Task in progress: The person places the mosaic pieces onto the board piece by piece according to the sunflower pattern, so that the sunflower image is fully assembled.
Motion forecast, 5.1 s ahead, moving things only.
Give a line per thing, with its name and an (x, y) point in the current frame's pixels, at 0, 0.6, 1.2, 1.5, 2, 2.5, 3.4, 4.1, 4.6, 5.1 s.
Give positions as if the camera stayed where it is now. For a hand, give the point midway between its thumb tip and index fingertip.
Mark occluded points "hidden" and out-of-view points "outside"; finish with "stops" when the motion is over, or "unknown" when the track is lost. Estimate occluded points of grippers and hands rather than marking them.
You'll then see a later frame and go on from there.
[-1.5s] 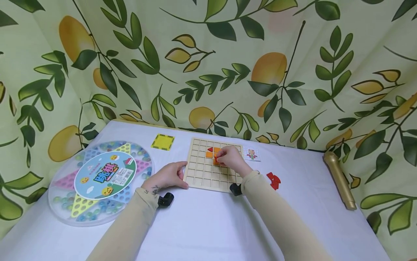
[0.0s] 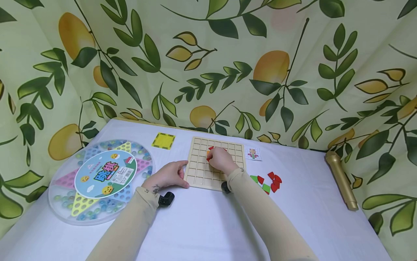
green square tile: (254, 178) (254, 178) (254, 178) (254, 178) (254, 178) (254, 178) (223, 165) (216, 168) stops
right hand: (210, 162) (210, 162) (211, 162) (211, 160) (246, 154) (257, 180) (226, 164) (218, 167) (247, 167) (258, 189)

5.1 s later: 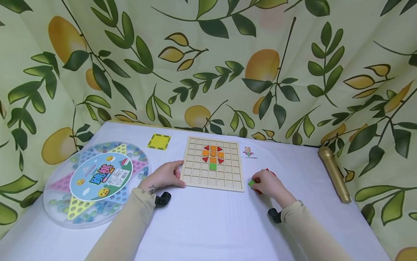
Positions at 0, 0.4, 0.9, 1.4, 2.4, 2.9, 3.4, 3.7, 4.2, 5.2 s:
green square tile: (251, 183) (249, 181) (214, 171) stops
green square tile: (262, 185) (262, 185) (262, 185) (262, 185) (262, 184) (262, 184) (216, 179) (213, 180) stops
right hand: (254, 186) (250, 183) (216, 172) (213, 173) (266, 187) (265, 186) (219, 179) (215, 180) (215, 180) (260, 184)

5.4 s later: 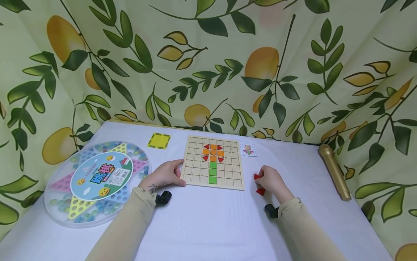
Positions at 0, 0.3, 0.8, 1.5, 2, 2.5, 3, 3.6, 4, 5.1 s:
red quarter-circle tile: (257, 176) (253, 170) (227, 164) (221, 167) stops
red quarter-circle tile: (266, 170) (266, 170) (266, 170) (266, 170) (266, 170) (266, 169) (266, 169) (257, 163) (232, 163) (228, 166)
right hand: (260, 182) (252, 170) (228, 164) (223, 166) (229, 164) (264, 166) (269, 172) (258, 164) (233, 163) (229, 165)

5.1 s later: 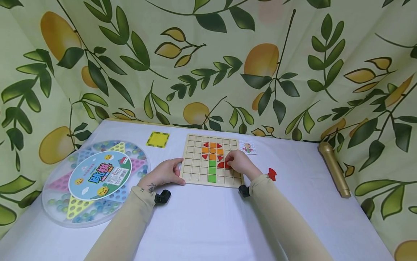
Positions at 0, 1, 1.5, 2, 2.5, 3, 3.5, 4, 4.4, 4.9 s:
red quarter-circle tile: (272, 172) (272, 172) (272, 172) (272, 172) (272, 172) (270, 169) (256, 162) (221, 171) stops
right hand: (228, 164) (227, 164) (227, 165) (236, 154) (272, 165) (272, 173) (257, 161) (224, 169) stops

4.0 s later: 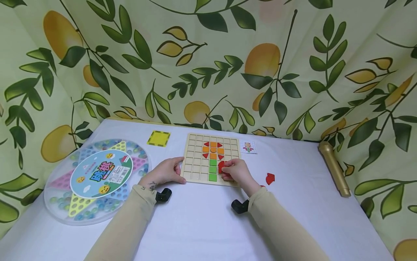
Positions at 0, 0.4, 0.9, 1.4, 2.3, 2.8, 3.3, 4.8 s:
red quarter-circle tile: (271, 177) (271, 177) (271, 177) (271, 177) (271, 177) (271, 176) (272, 175) (211, 162)
right hand: (225, 168) (224, 169) (223, 169) (224, 170) (246, 164) (279, 180) (277, 181) (210, 159)

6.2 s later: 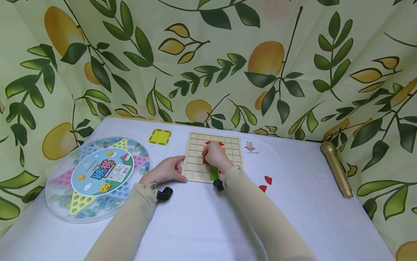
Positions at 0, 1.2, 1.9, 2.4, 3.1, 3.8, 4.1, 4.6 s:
red quarter-circle tile: (268, 180) (268, 180) (268, 179) (268, 178) (239, 160) (202, 159) (198, 160) (198, 161)
right hand: (207, 158) (205, 160) (244, 153) (272, 183) (238, 161) (204, 157) stops

